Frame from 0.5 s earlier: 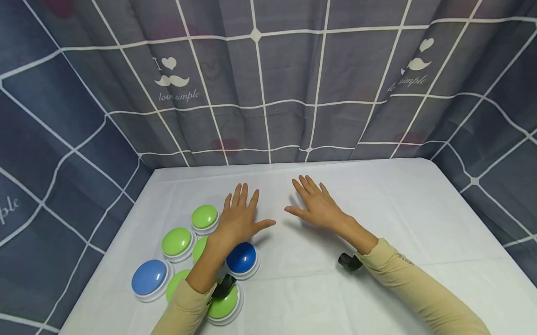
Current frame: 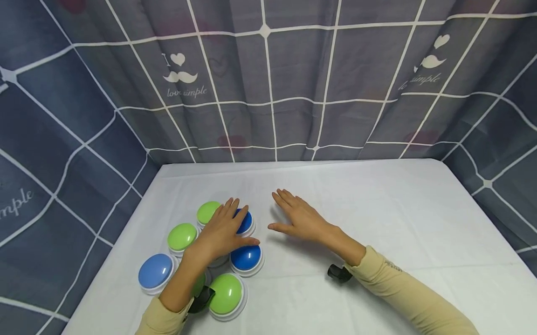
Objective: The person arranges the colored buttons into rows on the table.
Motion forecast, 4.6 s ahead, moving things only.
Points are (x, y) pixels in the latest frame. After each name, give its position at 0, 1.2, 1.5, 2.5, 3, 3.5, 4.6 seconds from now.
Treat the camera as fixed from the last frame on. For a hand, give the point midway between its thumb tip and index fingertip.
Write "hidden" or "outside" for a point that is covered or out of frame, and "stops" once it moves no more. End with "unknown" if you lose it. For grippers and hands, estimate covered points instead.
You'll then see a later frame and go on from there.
dark blue button: (246, 258) (247, 255) (247, 255) (268, 210) (268, 198) stops
left hand: (250, 225) (242, 258) (242, 258) (261, 212) (262, 198) (259, 199) (236, 221)
right hand: (270, 211) (250, 256) (247, 256) (270, 212) (270, 199) (267, 200) (242, 218)

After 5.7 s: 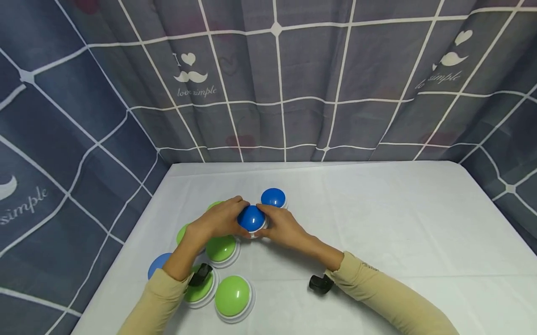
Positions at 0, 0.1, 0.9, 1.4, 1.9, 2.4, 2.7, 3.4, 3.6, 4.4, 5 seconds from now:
dark blue button: (252, 220) (257, 217) (302, 192) (304, 198) stops
green button: (233, 297) (233, 297) (233, 297) (233, 297) (233, 297) (233, 297) (233, 297) (232, 298) (232, 298) (232, 300) (250, 248)
left hand: (247, 223) (252, 220) (300, 193) (301, 199) (293, 195) (260, 213) (231, 255) (222, 311) (227, 312) (229, 310) (242, 257)
right hand: (253, 222) (258, 219) (307, 193) (308, 199) (308, 197) (288, 205) (259, 235) (234, 292) (235, 297) (233, 302) (253, 250)

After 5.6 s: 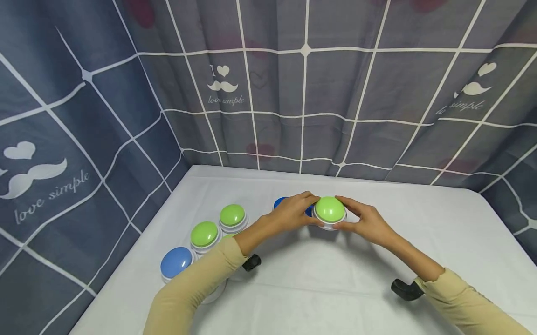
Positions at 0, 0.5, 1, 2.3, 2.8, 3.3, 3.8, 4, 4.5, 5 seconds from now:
green button: (330, 211) (349, 209) (346, 213) stops
green button: (232, 217) (232, 217) (232, 217) (232, 217) (232, 217) (231, 215) (232, 215) (235, 211) (252, 205) (299, 200)
left hand: (322, 215) (342, 213) (341, 218) (226, 196) (218, 213) (224, 219) (226, 219) (228, 215) (245, 208) (293, 203)
right hand: (334, 213) (354, 211) (352, 216) (287, 207) (240, 215) (235, 217) (235, 216) (237, 213) (256, 206) (305, 202)

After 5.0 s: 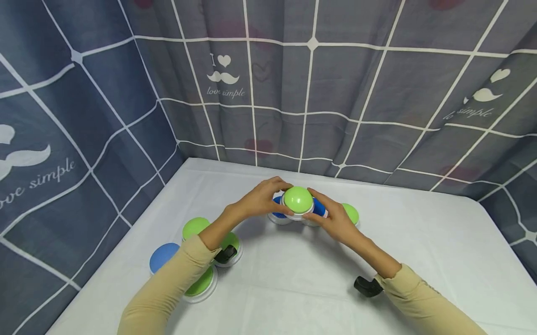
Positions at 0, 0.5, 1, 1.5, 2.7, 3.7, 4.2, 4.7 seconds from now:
green button: (298, 201) (354, 206) (383, 219) (382, 224) stops
left hand: (292, 203) (349, 207) (379, 222) (377, 228) (372, 222) (258, 229) (212, 249) (214, 254)
right hand: (305, 204) (362, 209) (393, 222) (393, 227) (388, 224) (293, 222) (240, 246) (230, 251)

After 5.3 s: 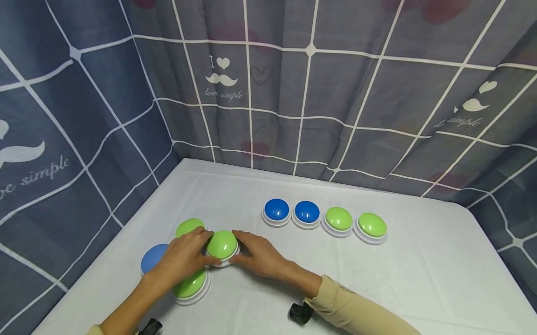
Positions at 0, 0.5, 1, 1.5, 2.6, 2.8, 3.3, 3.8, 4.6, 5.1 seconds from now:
green button: (222, 247) (250, 239) (270, 240) stops
green button: (190, 283) (190, 283) (190, 283) (190, 283) (190, 283) (190, 283) (190, 283) (190, 283) (189, 280) (199, 275)
left hand: (214, 252) (243, 244) (263, 245) (265, 245) (252, 234) (232, 232) (177, 260) (174, 289) (179, 290) (190, 284)
right hand: (226, 249) (255, 242) (274, 244) (276, 245) (275, 236) (266, 232) (218, 253) (203, 273) (196, 277) (203, 274)

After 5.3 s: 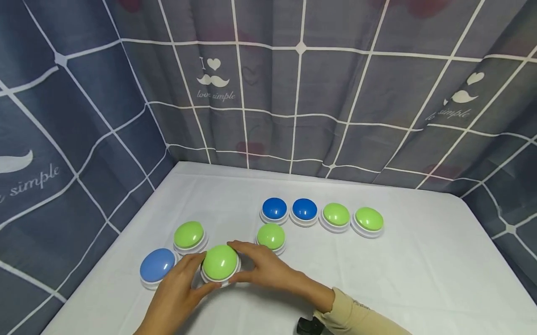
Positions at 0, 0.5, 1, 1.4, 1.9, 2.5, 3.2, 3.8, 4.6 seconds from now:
green button: (220, 264) (286, 239) (310, 240) (313, 243) (310, 241) stops
left hand: (211, 273) (279, 245) (305, 242) (305, 247) (303, 242) (286, 232) (155, 267) (153, 274) (149, 276)
right hand: (224, 265) (289, 243) (314, 245) (316, 247) (313, 245) (306, 234) (207, 252) (199, 246) (179, 263)

